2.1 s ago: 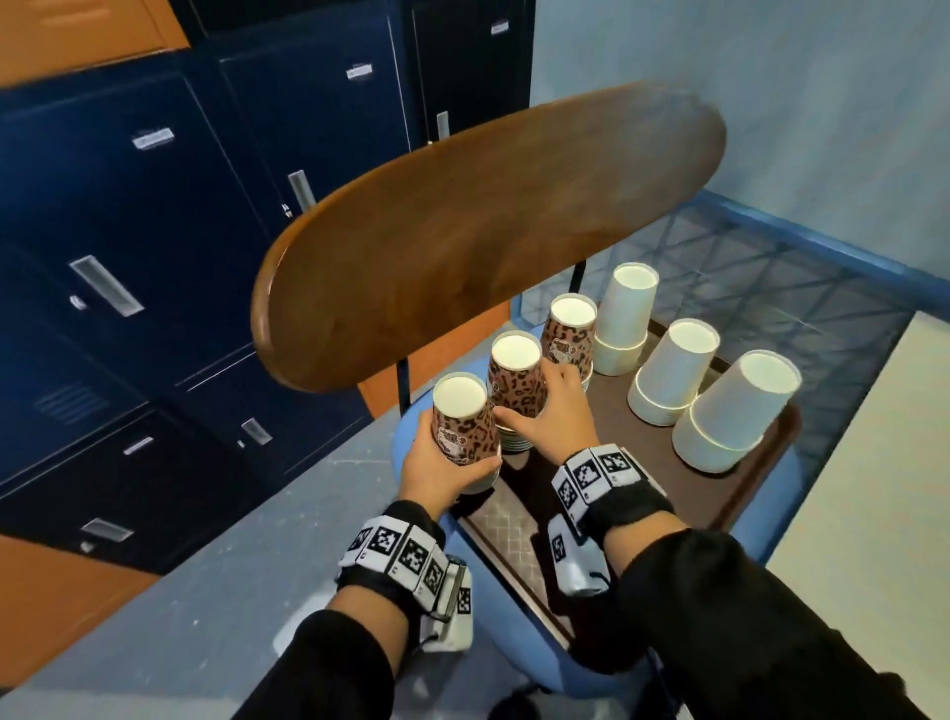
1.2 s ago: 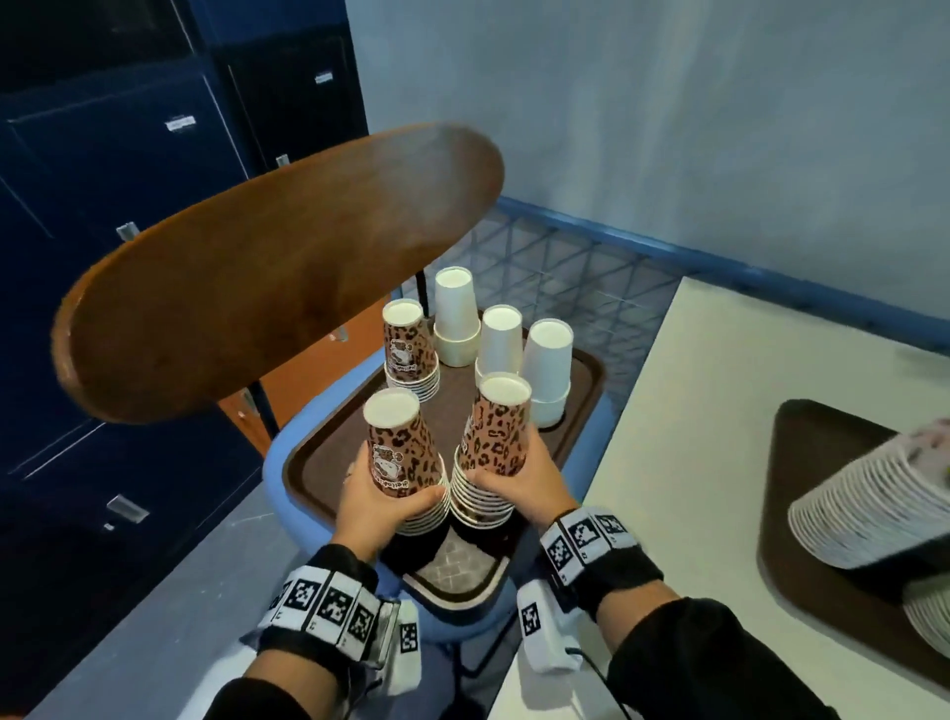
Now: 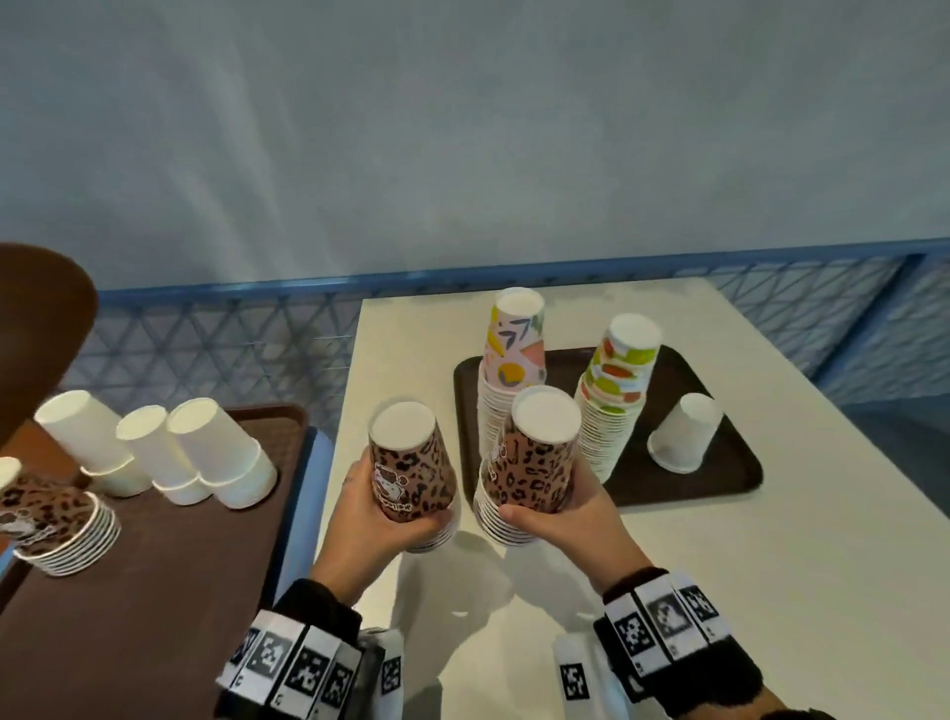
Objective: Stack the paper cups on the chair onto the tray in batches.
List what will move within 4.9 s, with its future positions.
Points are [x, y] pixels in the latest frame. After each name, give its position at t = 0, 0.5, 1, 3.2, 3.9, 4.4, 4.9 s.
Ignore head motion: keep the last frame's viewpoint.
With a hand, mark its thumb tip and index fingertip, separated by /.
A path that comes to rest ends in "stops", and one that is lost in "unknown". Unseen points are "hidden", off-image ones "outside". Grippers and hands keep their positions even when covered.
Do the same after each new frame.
leopard-print paper cup stack: [411, 469] [736, 446] [691, 304] hidden hidden hidden hidden
leopard-print paper cup stack: [530, 460] [773, 446] [840, 455] [661, 342] stops
white paper cup stack: [160, 453] [160, 453] [160, 453] [160, 453] [160, 453] [165, 472] [154, 487]
white paper cup stack: [223, 451] [223, 451] [223, 451] [223, 451] [223, 451] [228, 457] [258, 463]
left hand: [453, 525]/[416, 445] [789, 508]/[727, 418] [723, 341]/[660, 304] unknown
right hand: [507, 521]/[531, 440] [776, 497]/[790, 424] [833, 492]/[859, 434] unknown

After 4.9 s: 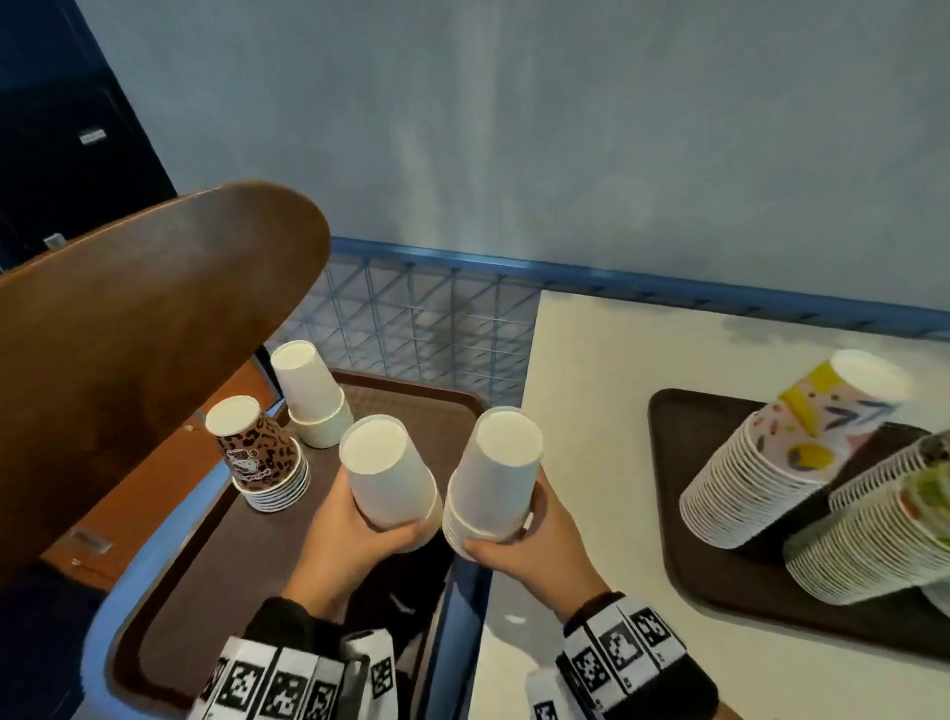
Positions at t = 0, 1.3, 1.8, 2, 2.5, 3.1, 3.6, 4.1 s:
white paper cup stack: [389, 478] outside outside outside hidden hidden hidden hidden
white paper cup stack: [491, 481] outside hidden hidden hidden outside stops
left hand: [430, 539]/[396, 452] outside unknown
right hand: [461, 545]/[494, 475] outside unknown

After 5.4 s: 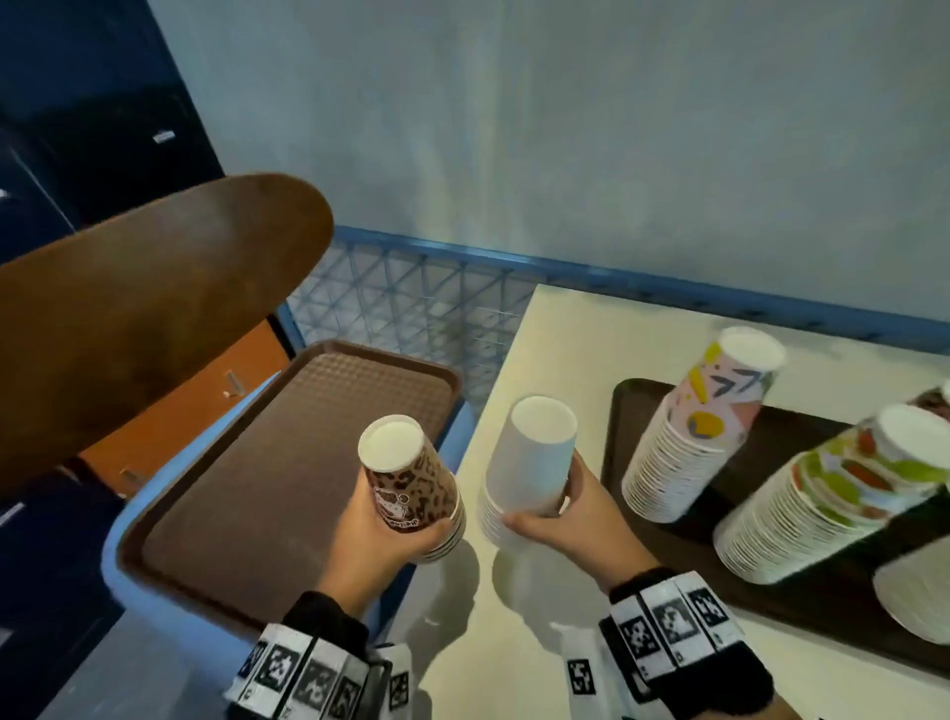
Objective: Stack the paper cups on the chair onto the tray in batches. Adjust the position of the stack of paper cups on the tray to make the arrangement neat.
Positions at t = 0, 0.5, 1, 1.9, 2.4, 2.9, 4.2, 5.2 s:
leopard-print paper cup stack: [410, 485] [864, 566] outside outside stops
white paper cup stack: [527, 469] outside outside hidden hidden outside stops
pink fruit-pattern cup stack: [701, 425] [701, 425] [701, 425] [701, 425] [701, 425] [701, 425] [685, 329] [684, 336]
green and orange patterned cup stack: [831, 494] [831, 494] [831, 494] [831, 494] [831, 494] [831, 494] [753, 356] [749, 349]
left hand: [457, 532]/[413, 462] outside/[830, 506] outside unknown
right hand: [501, 519]/[526, 448] outside outside unknown

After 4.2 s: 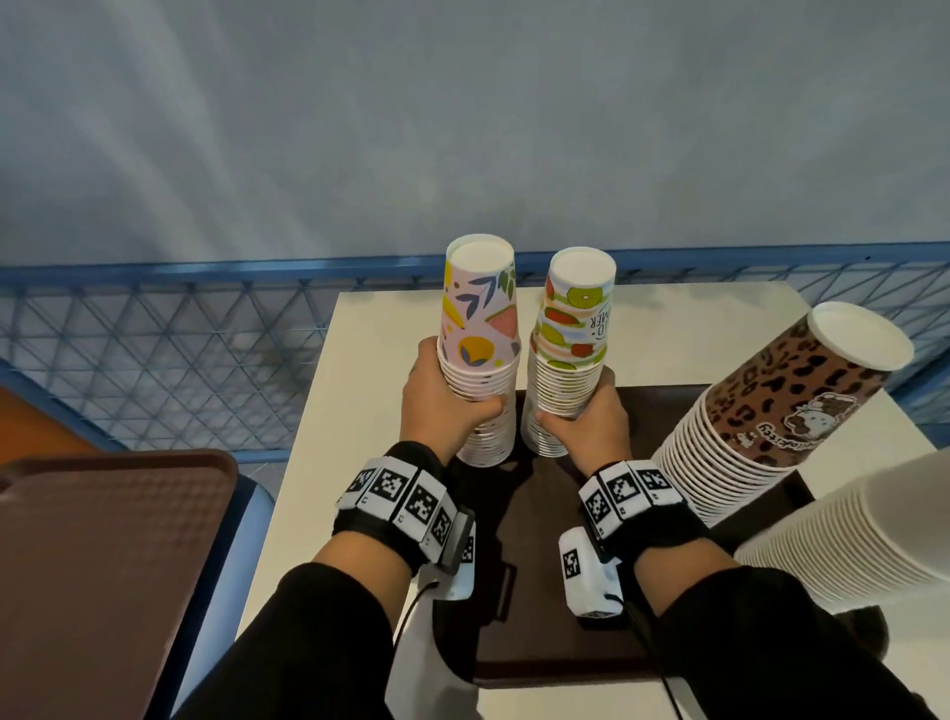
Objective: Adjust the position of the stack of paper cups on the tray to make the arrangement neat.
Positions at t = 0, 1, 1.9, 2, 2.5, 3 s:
leopard-print paper cup stack: [787, 404] [787, 404] [716, 328] [712, 320] stops
white paper cup stack: [876, 537] [876, 537] [783, 336] [785, 332] [801, 327] [830, 320]
left hand: [502, 399]/[461, 350] [740, 509]/[655, 397] [720, 396]/[664, 326] [718, 388]/[660, 320] [719, 381]/[659, 313] [625, 440]/[578, 399]
right hand: [537, 413]/[583, 368] [826, 575]/outside [727, 397]/[786, 357] [728, 392]/[787, 354] [741, 386]/[801, 350] [739, 403]/[784, 370]

